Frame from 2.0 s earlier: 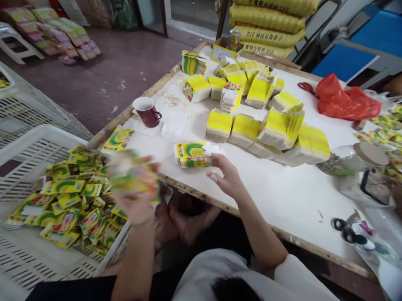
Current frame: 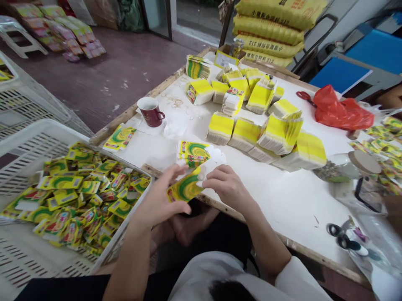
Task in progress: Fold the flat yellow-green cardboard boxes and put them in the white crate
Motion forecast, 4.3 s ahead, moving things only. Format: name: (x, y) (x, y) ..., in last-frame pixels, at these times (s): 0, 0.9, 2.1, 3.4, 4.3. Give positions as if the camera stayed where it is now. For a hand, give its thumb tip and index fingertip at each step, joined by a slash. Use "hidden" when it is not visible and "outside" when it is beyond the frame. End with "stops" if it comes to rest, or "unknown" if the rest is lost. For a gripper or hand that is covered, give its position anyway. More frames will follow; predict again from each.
yellow-green cardboard box: (187, 186) (203, 186) (206, 184) (202, 177) (200, 178)
left hand: (194, 207)/(186, 165) (211, 194)/(199, 173) (205, 192)/(202, 173) (202, 183)/(197, 173) (201, 182)/(197, 172)
right hand: (208, 183)/(201, 188) (210, 175)/(199, 177) (204, 179)/(197, 168) (210, 177)/(204, 164) (206, 184)/(202, 175)

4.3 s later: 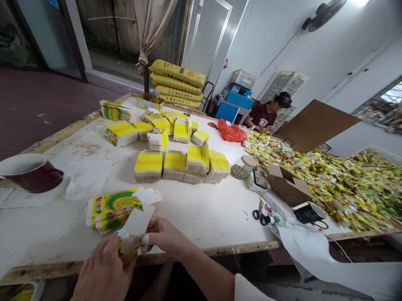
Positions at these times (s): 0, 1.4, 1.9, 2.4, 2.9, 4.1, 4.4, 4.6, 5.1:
yellow-green cardboard box: (131, 239) (117, 242) (131, 251) (130, 246) (121, 252) (122, 243) outside hidden hidden
yellow-green cardboard box: hidden hidden hidden hidden hidden (113, 211) (113, 211) (119, 208) outside
right hand: (136, 245)/(133, 234) (133, 237)/(131, 233) (124, 255)/(114, 235) (138, 245)/(127, 221) (134, 257)/(119, 250) (132, 237)/(134, 208) (140, 208)/(140, 200) (142, 209)/(142, 204) outside/(110, 279)

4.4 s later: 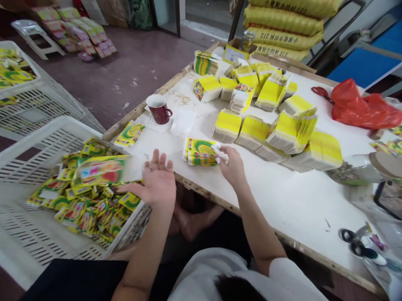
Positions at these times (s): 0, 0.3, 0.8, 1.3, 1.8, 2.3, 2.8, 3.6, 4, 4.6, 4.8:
yellow-green cardboard box: (104, 171) (104, 192) stops
yellow-green cardboard box: (202, 150) (205, 149) (172, 182) (192, 176) (203, 164) (207, 184) (212, 181) (200, 172) (208, 185) (201, 178) (207, 182)
left hand: (133, 183)/(158, 153) (166, 168)/(178, 160) unknown
right hand: (216, 156)/(216, 150) (215, 158)/(216, 154) (192, 199)/(199, 191) (199, 188)/(204, 182) (217, 173)/(214, 172) (219, 174)/(224, 152) (212, 175)/(208, 175) (220, 174)/(209, 173) (210, 181)/(199, 170) (214, 183)/(204, 173) (215, 190)/(208, 184)

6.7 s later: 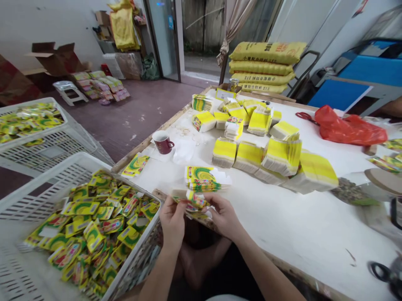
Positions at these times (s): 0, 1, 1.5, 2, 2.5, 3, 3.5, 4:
yellow-green cardboard box: (195, 201) (203, 197) (206, 201) (208, 213) (201, 209) (201, 207) (96, 213) (96, 213)
yellow-green cardboard box: hidden hidden hidden (206, 176) (206, 176) (206, 176) (203, 175) (185, 193)
left hand: (185, 201)/(186, 197) (210, 209)/(193, 188) (214, 213)/(197, 192) (210, 224)/(207, 198) (204, 216)/(198, 198) (207, 219)/(200, 198) (143, 200)/(165, 191) (179, 201)/(187, 186)
right hand: (201, 208)/(198, 202) (217, 203)/(218, 195) (217, 200)/(201, 200) unknown

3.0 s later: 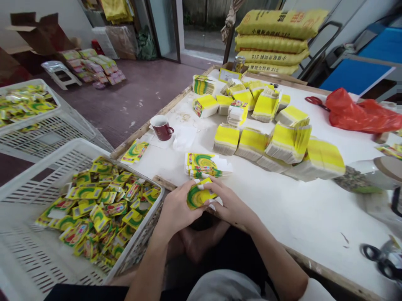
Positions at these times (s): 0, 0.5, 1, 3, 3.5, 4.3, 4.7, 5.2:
yellow-green cardboard box: (200, 194) (93, 198) stops
yellow-green cardboard box: (206, 161) (204, 163) (185, 180) (205, 186) (208, 186) (207, 194) (204, 193) (203, 190)
left hand: (207, 205)/(200, 185) (141, 186)/(164, 178) (178, 188)/(186, 173) (210, 192)/(197, 177) (202, 192)/(200, 182) (212, 206)/(212, 186) (209, 201)/(201, 184) (207, 202)/(196, 175)
right hand: (207, 204)/(200, 188) (212, 169)/(211, 165) (204, 187)/(206, 181) (226, 180)/(214, 186) (215, 192)/(218, 191) (204, 202)/(200, 180) (209, 199)/(201, 182) (207, 199)/(200, 191)

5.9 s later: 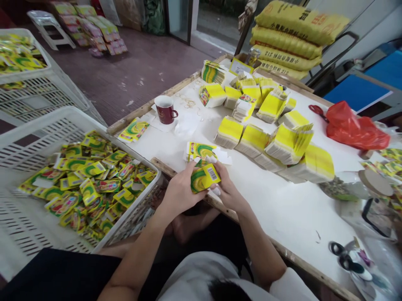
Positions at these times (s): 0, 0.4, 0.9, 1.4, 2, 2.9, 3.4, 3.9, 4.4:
yellow-green cardboard box: (205, 176) (118, 165) (96, 180) stops
yellow-green cardboard box: (205, 151) (205, 151) (197, 160) (196, 174) (200, 182) (206, 179) (206, 183) (205, 178) (201, 177)
left hand: (206, 189)/(198, 161) (126, 173)/(148, 152) (179, 168)/(183, 163) (189, 175)/(189, 169) (215, 198)/(203, 168) (214, 190)/(201, 169) (211, 196)/(206, 172) (207, 189)/(200, 167) (207, 189)/(198, 164)
right hand: (206, 185)/(209, 161) (214, 160)/(214, 152) (203, 174)/(210, 168) (203, 184)/(205, 177) (219, 183)/(210, 187) (224, 180)/(203, 168) (206, 187)/(201, 172) (211, 186)/(202, 173) (205, 189)/(204, 167)

